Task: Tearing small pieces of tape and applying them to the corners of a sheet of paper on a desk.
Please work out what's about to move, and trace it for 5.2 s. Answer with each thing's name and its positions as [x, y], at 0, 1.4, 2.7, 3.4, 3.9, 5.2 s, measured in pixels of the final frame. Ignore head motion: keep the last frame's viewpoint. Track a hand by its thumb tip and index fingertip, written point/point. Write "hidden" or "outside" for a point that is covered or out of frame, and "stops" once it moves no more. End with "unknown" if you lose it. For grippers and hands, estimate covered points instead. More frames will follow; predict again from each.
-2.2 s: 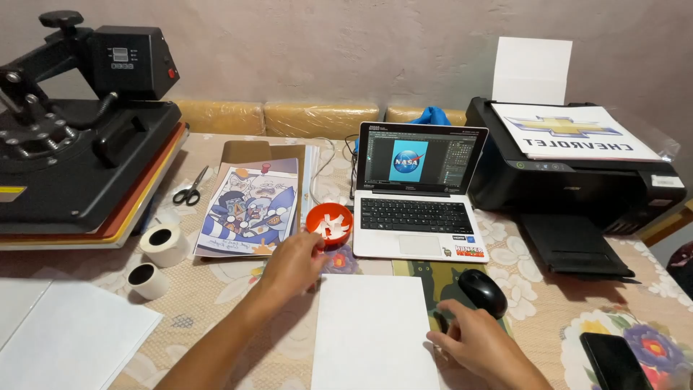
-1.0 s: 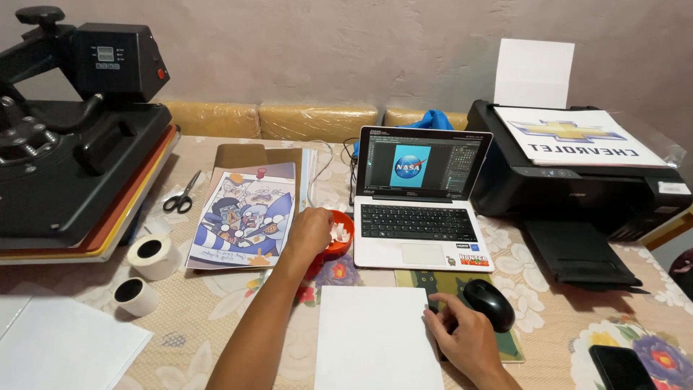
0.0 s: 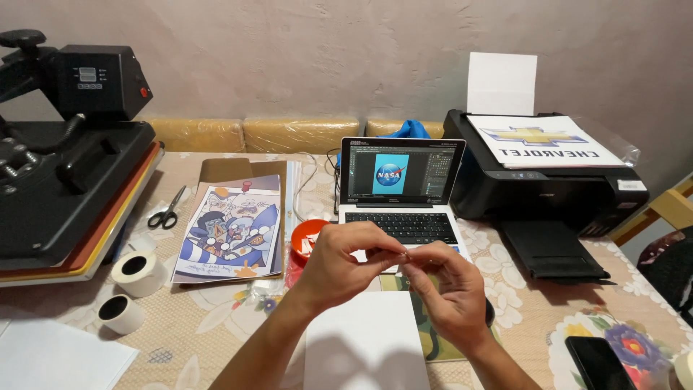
white sheet of paper: [364, 344] [364, 344] [364, 344] [364, 344] [364, 344] [374, 359]
small white tape strip: [405, 257] [423, 303] [413, 302] [410, 310] [428, 282] hidden
left hand: [404, 258]/[405, 252] [413, 311]/[413, 312] [403, 309]/[400, 310] [401, 312]/[402, 308] [348, 239]/[347, 243] [361, 335]/[357, 294]
right hand: [408, 269]/[407, 255] [437, 319]/[428, 308] [419, 319]/[416, 307] [407, 321]/[416, 305] [445, 278]/[437, 276] [440, 294]/[418, 303]

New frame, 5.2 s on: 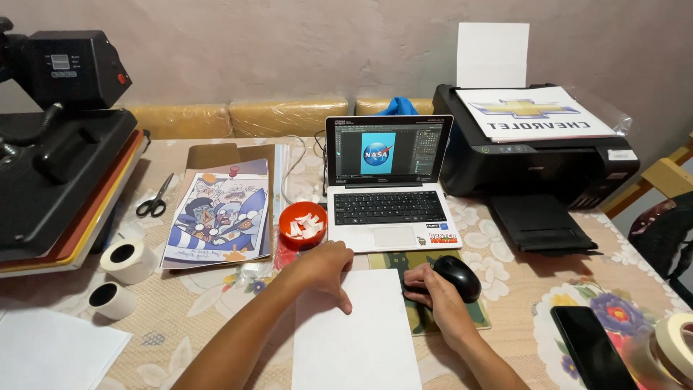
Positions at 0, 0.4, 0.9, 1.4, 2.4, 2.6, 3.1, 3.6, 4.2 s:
white sheet of paper: [355, 336] [356, 331] [364, 319] [383, 309] [311, 340] [297, 345] [324, 337] [327, 335] [321, 341]
small white tape strip: hidden hidden [471, 292] [511, 307] [372, 213] [375, 214] [380, 220] [383, 222] [380, 229]
left hand: [348, 313]/[345, 274] [352, 303]/[348, 268] [325, 254]/[329, 233] [345, 253]/[355, 233] [353, 261]/[371, 236] [353, 261]/[366, 219] [361, 264]/[373, 256] [363, 264]/[375, 257] [361, 269]/[375, 262]
right hand: [427, 271]/[406, 280] [421, 275]/[395, 284] [481, 284]/[432, 262] [531, 306]/[470, 249] [382, 211]/[383, 202] [384, 215]/[380, 205] [387, 224]/[376, 213] [391, 254]/[379, 212] [395, 250]/[371, 213]

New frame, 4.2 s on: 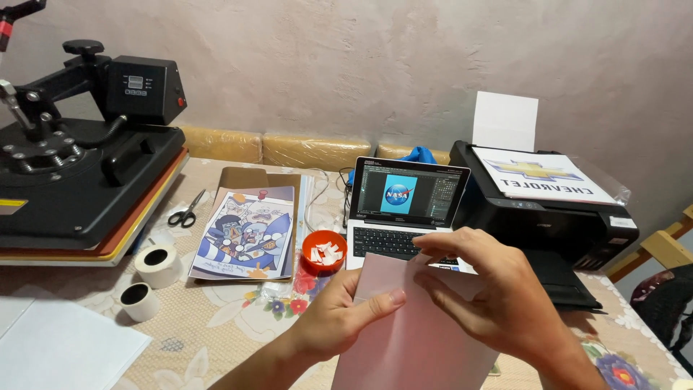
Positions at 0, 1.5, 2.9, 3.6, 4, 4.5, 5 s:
white sheet of paper: [417, 330] [387, 327] [387, 341] [407, 335] [358, 354] [375, 342] [375, 342]
left hand: [399, 295]/[409, 292] [397, 292]/[410, 291] [402, 305]/[397, 308] [340, 273]/[350, 262] [317, 300]/[321, 295] [307, 281]/[301, 278] [316, 253]/[313, 261]
right hand: [434, 281]/[417, 245] [421, 273]/[431, 229] [413, 292]/[397, 248] [455, 281]/[450, 251] [396, 328]/[403, 293] [387, 334]/[392, 314] [389, 331]/[394, 316]

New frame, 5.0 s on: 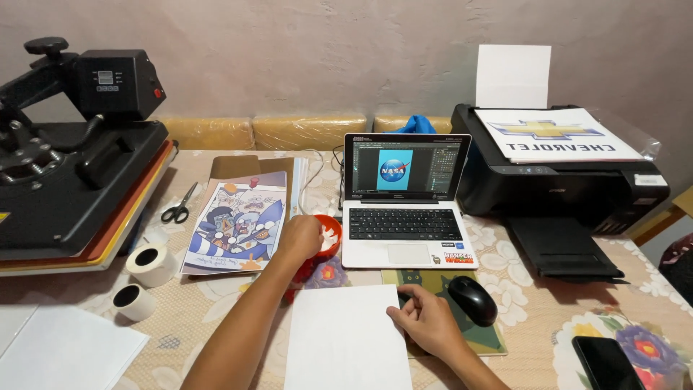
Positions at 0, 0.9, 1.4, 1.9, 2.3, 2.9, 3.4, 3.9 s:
small white tape strip: hidden [374, 258] [393, 282] [392, 291] [386, 293] [435, 257] [396, 305] [415, 286]
left hand: [314, 236]/[312, 244] [372, 257]/[368, 257] [377, 302]/[378, 293] [383, 301]/[388, 299] [383, 298]/[385, 294] [352, 221]/[349, 227] [316, 203]/[326, 197] [379, 305]/[362, 289]
right hand: [390, 311]/[395, 295] [370, 270]/[374, 250] [415, 291]/[402, 282] [410, 291]/[402, 287] [389, 310]/[389, 288] [458, 244]/[445, 245] [406, 302]/[400, 305] [423, 285]/[406, 293]

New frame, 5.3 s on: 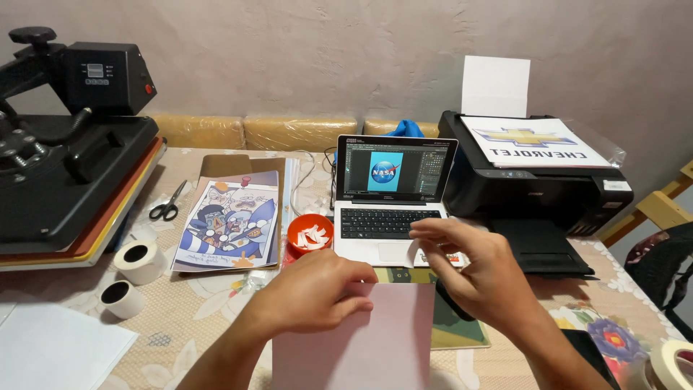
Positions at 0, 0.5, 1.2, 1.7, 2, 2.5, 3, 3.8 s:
small white tape strip: [414, 250] [396, 274] [399, 282] [400, 284] [402, 291] [409, 292] hidden hidden
left hand: [370, 303]/[369, 291] [374, 300]/[366, 295] [377, 302]/[365, 299] [383, 300]/[365, 299] [383, 302]/[362, 304] [388, 307]/[364, 307] [389, 305]/[366, 308] [341, 309]/[339, 281]
right hand: [427, 249]/[413, 229] [407, 275]/[391, 256] [400, 300]/[392, 277] [402, 292]/[398, 287] [404, 296]/[398, 290] [410, 282]/[397, 282] [406, 298]/[403, 289] [406, 285]/[406, 265]

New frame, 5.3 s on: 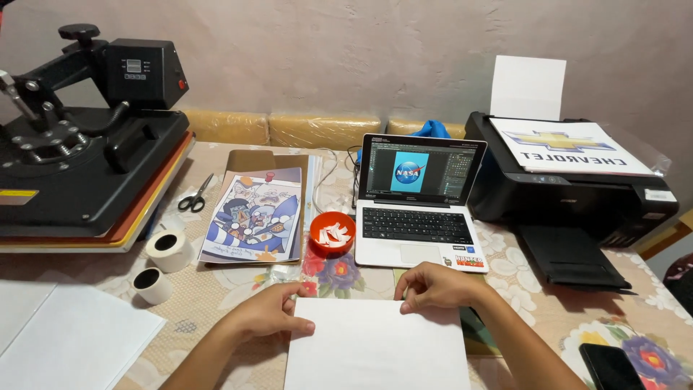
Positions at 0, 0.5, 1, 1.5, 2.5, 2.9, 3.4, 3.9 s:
white sheet of paper: [377, 347] [367, 339] [345, 331] [350, 333] [377, 338] stops
small white tape strip: hidden hidden hidden [331, 231] [348, 227] [396, 266] [394, 270] [390, 277]
left hand: [313, 329]/[309, 304] [316, 333]/[301, 315] [316, 333]/[306, 309] [318, 333]/[297, 317] [332, 281]/[322, 275] [397, 283]/[393, 279] [392, 279]/[393, 277] [385, 282]/[387, 279]
right hand: [401, 311]/[398, 304] [350, 242]/[350, 240] [329, 231]/[332, 233] [333, 221]/[338, 221] [354, 226]/[358, 226] [400, 272]/[401, 263] [396, 280]/[397, 266] [390, 289]/[394, 275]

